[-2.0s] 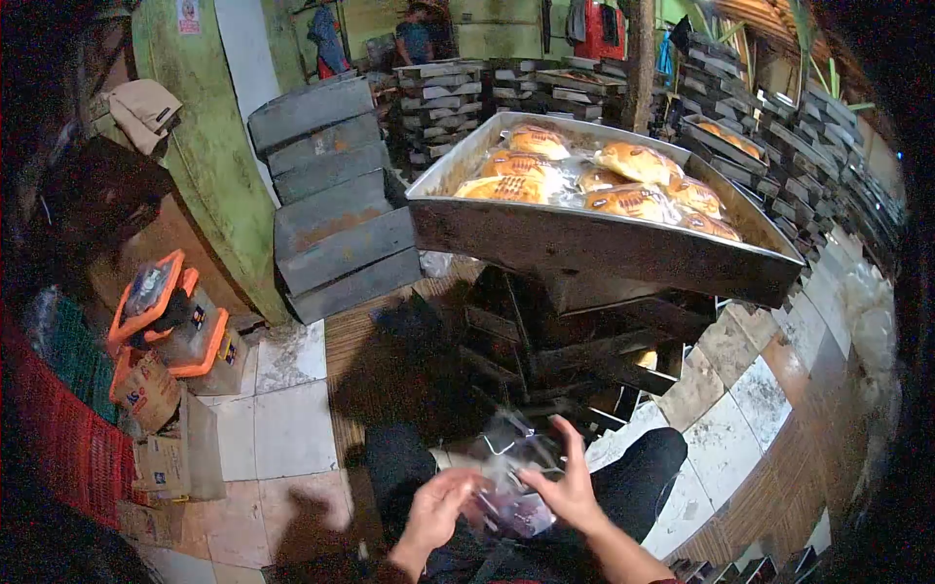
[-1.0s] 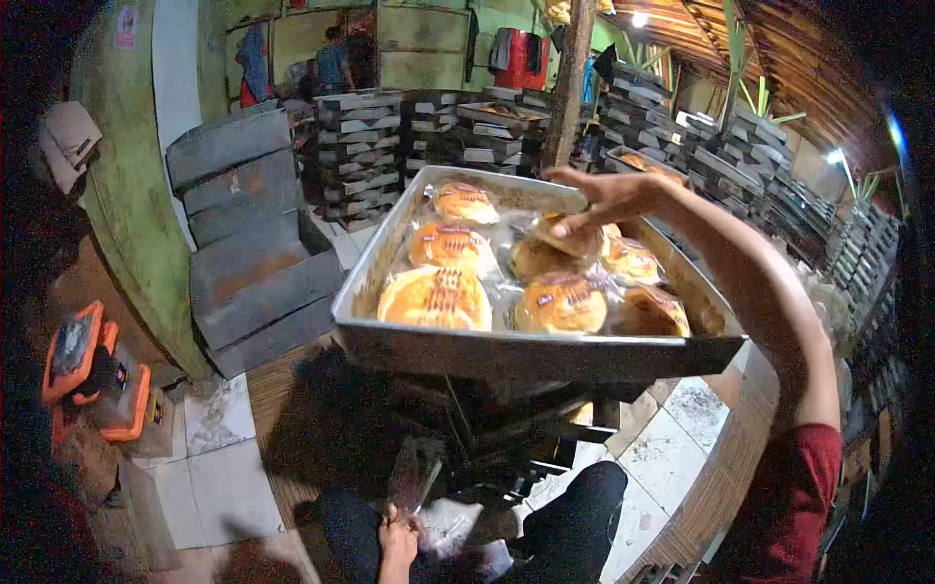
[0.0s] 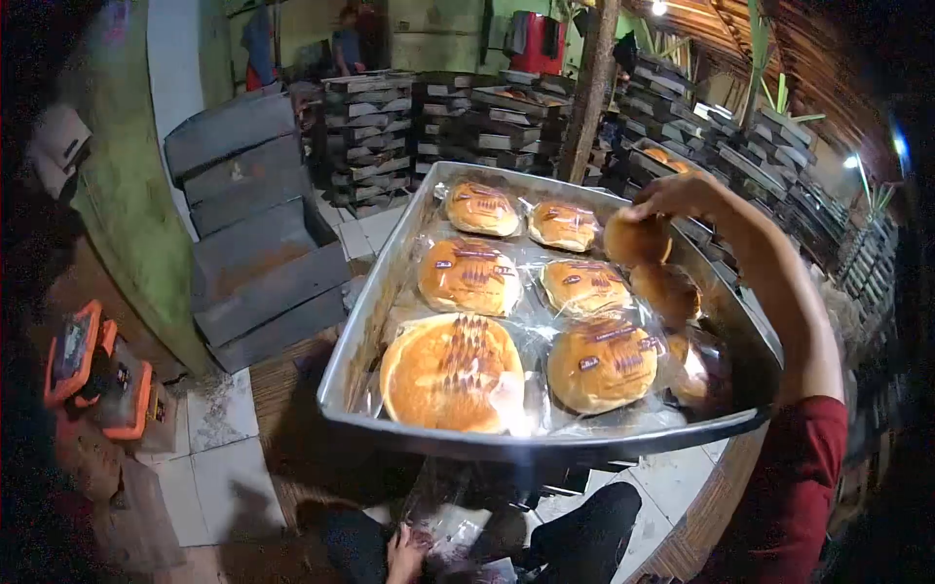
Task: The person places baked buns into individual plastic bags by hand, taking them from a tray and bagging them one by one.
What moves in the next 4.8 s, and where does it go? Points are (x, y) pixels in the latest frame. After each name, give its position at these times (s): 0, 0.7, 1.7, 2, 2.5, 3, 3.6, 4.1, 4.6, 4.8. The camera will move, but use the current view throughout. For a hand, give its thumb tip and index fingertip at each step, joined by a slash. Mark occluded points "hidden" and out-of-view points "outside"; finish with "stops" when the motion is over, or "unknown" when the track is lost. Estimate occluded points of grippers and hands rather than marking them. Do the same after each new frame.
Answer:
golden bun: (637, 237) (764, 413) (465, 563) (446, 577) (415, 572) (410, 572) (349, 564) outside outside (408, 570)
clear printed plastic bag: (435, 499) (439, 558) (451, 565) (440, 583) outside (414, 582) (350, 567) outside outside (406, 566)
left hand: (404, 527)/(412, 526) (382, 568)/(397, 569) outside/(446, 569) (412, 563)/(456, 553) (374, 571)/(410, 550) (372, 574)/(398, 548) (310, 563)/(344, 547) outside outside (371, 580)/(376, 581)
right hand: (633, 216)/(646, 215) (780, 419)/(769, 409) outside/(469, 573) outside outside outside outside outside outside (436, 550)/(438, 556)

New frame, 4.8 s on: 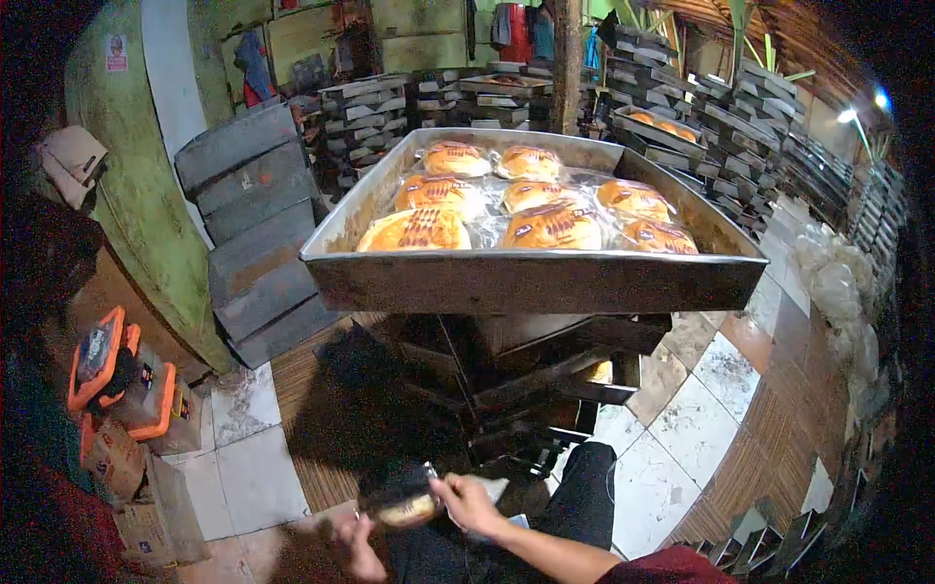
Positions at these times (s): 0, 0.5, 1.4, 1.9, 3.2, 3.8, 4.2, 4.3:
metal baking tray: (533, 231) (533, 231) (533, 231) (533, 231) (552, 261) (563, 261) (566, 262) (575, 254)
golden bun: (406, 510) (424, 526) (653, 160) stops
clear printed plastic bag: (403, 504) (424, 523) (653, 160) stops
large bun in printed wrapper: (415, 232) (415, 232) (415, 232) (415, 232) (415, 232) (416, 286) (449, 296) (449, 296)
stack of plastic bags: hidden hidden (473, 536) (485, 528) hidden outside stops
left hand: (371, 526)/(376, 528) (380, 559)/(375, 551) (454, 535)/(451, 529) (484, 540)/(470, 516) (471, 510)/(460, 493) (424, 320)/(413, 284) (395, 298)/(379, 232) (293, 324)/(300, 275)
right hand: (433, 485)/(438, 496) (435, 545)/(432, 504) (491, 541)/(475, 523) (488, 535)/(488, 529) (663, 406)/(695, 365) (658, 410)/(709, 347) (695, 373)/(700, 319) (723, 340)/(737, 281)

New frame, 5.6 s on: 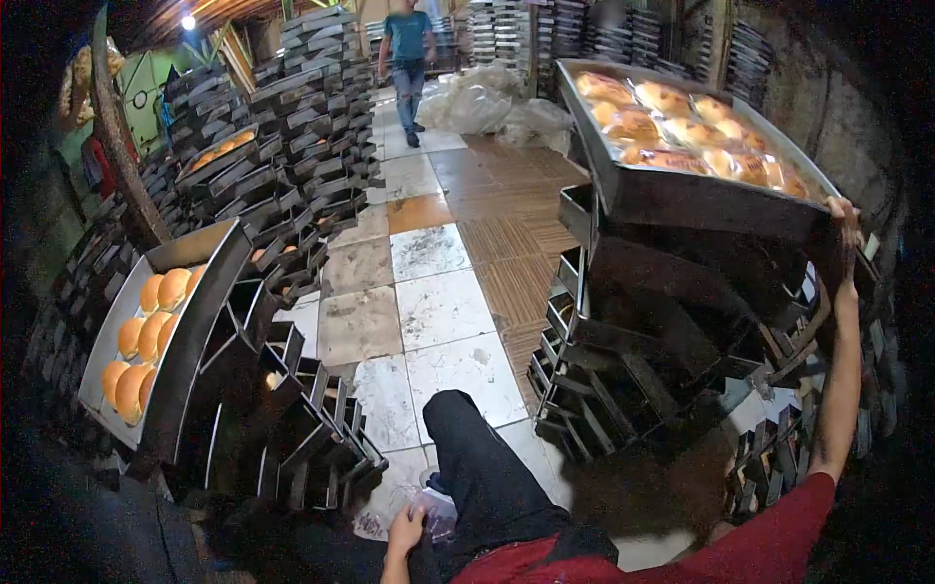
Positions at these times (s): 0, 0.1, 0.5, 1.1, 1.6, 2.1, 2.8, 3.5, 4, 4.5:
metal baking tray: (694, 158) (692, 174) (687, 171) (495, 171) (495, 171) (495, 171) (495, 171) hidden hidden hidden
golden bun: (148, 390) (148, 390) (148, 390) (148, 390) (148, 390) (148, 390) (148, 390) (148, 390) (140, 365) (133, 338)
clear printed plastic bag: hidden hidden hidden hidden hidden (408, 540) (382, 518) (324, 533) (291, 533) (317, 532)
stack of plastic bags: (434, 514) (433, 515) (433, 517) (435, 512) (423, 538) (420, 533) (417, 525) stops
left hand: (423, 507)/(413, 504) (418, 509)/(411, 508) (413, 516)/(406, 515) (419, 518)/(409, 519) (410, 533)/(401, 530) (392, 536)/(393, 537) (363, 534)/(370, 544) (333, 551)/(332, 544) (300, 551)/(297, 547) (309, 551)/(311, 544)
right hand: (816, 221)/(828, 199) (805, 238)/(813, 211) (813, 229)/(823, 212) (426, 447)/(411, 431) (406, 524)/(401, 515) (398, 532)/(398, 528) (373, 469)/(388, 474) (316, 514)/(310, 512) (129, 378)/(134, 366) (107, 308)/(119, 295)

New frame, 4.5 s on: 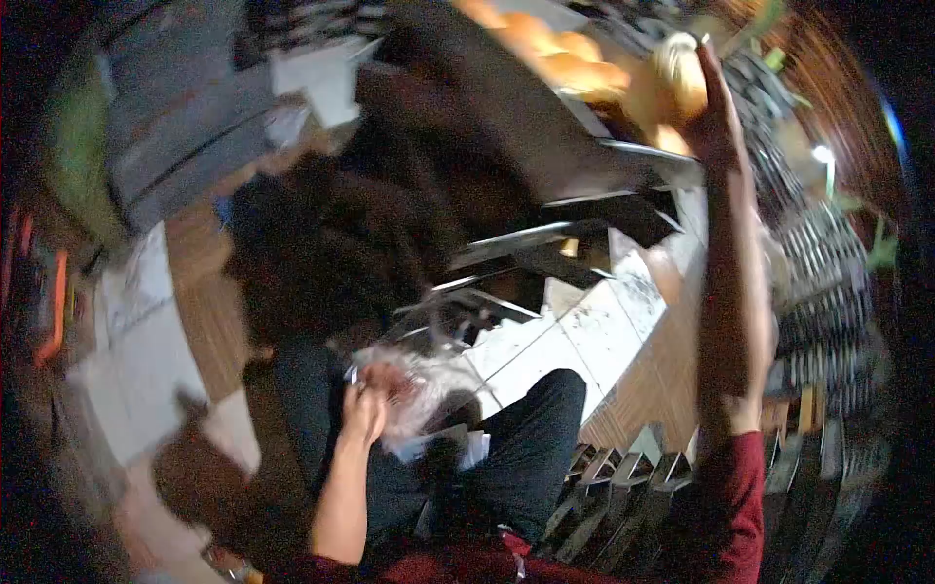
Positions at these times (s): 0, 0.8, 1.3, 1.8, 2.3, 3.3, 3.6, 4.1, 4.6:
golden bun: (669, 85) (496, 461) (458, 478) (561, 420) (456, 419) (382, 389) (332, 376) (356, 375) (381, 384)
clear printed plastic bag: (409, 372) (453, 451) (430, 464) (469, 389) (435, 412) (374, 396) (340, 384) (361, 383) (380, 392)
left hand: (373, 372)/(382, 368) (447, 437)/(444, 433) (435, 447)/(425, 435) (482, 431)/(481, 432) (444, 409)/(473, 408) (352, 404)/(372, 361) (295, 380)/(323, 359) (279, 391)/(313, 337) (308, 411)/(351, 344)
right hand: (702, 45)/(668, 40) (533, 443)/(511, 445) (478, 485)/(477, 464) (592, 523)/(609, 452) (452, 468)/(450, 451) (452, 468)/(455, 458) (470, 583)/(464, 571) (432, 446)/(441, 434) (465, 463)/(470, 450)

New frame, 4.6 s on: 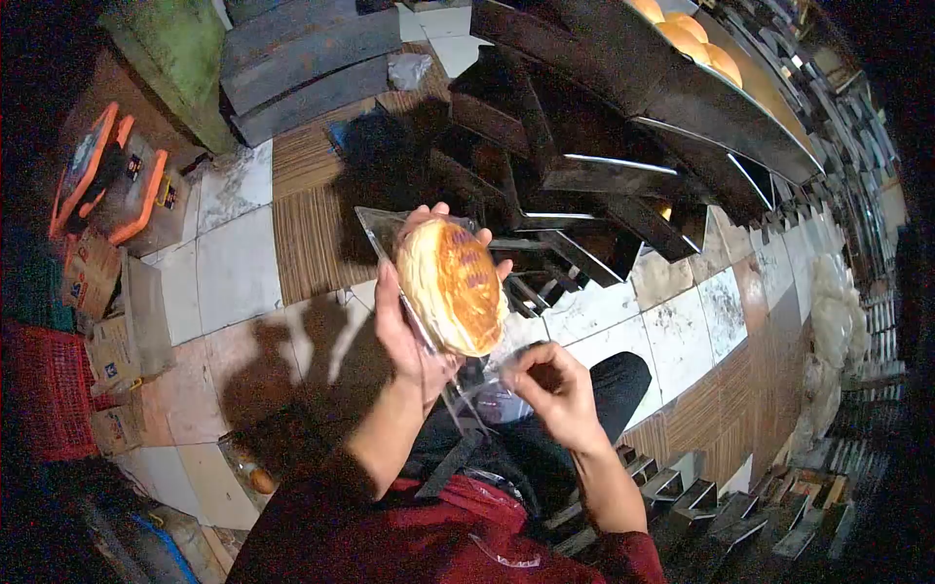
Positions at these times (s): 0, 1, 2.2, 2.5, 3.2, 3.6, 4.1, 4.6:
golden bun: (451, 286) (445, 408) (576, 320) (778, 29) (673, 48) stops
clear printed plastic bag: (449, 302) (445, 393) (575, 320) (777, 28) (673, 49) stops
clear printed plastic bag: hidden hidden hidden hidden (501, 372) (511, 358) (557, 335) (457, 246)
left hand: (370, 258)/(431, 210) (416, 358)/(401, 349) (386, 363)/(386, 335) (444, 362)/(433, 337) (490, 359)/(490, 354) (479, 343)/(489, 332) (470, 344)/(469, 344) (428, 301)/(437, 308)
right hand: (507, 382)/(517, 371) (493, 364)/(484, 379) (572, 368)/(626, 280) unknown

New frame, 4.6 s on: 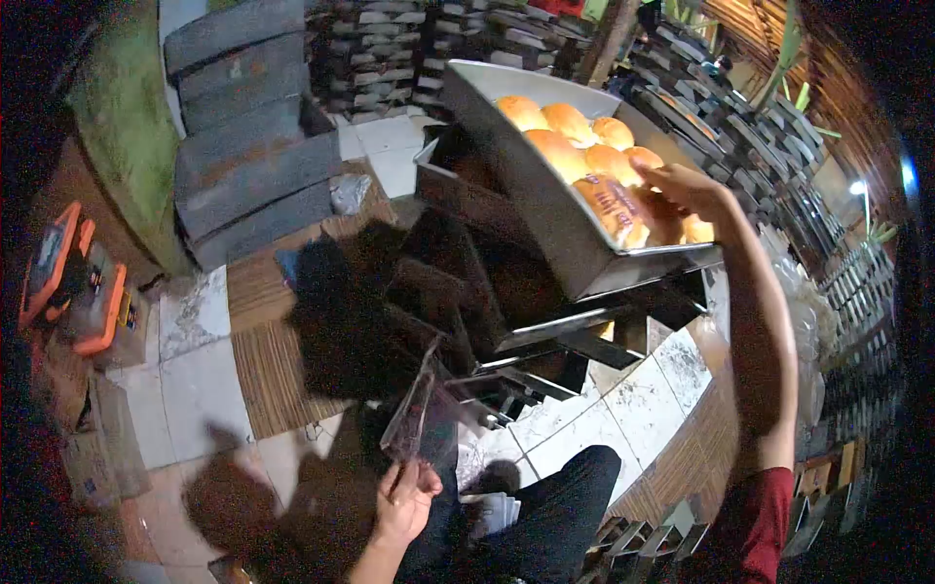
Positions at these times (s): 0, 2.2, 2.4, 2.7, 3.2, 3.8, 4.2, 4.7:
golden bun: (659, 216) (582, 483) (524, 484) (483, 439) (445, 441) (450, 457) (440, 453) (431, 460)
clear printed plastic bag: (427, 412) (576, 466) (525, 478) (485, 448) (447, 446) (453, 463) (441, 459) (442, 471)
left hand: (410, 463)/(419, 467) (530, 546)/(511, 490) (515, 486)/(505, 444) (436, 438)/(489, 422) (385, 433)/(444, 397) (398, 448)/(435, 418) (381, 434)/(419, 413) (372, 443)/(402, 408)
right hand: (634, 165)/(646, 199) (611, 552)/(585, 490) (528, 561)/(531, 481) (504, 505)/(510, 481) (486, 511)/(497, 496) (499, 515)/(504, 498) outside (486, 563)/(490, 557)

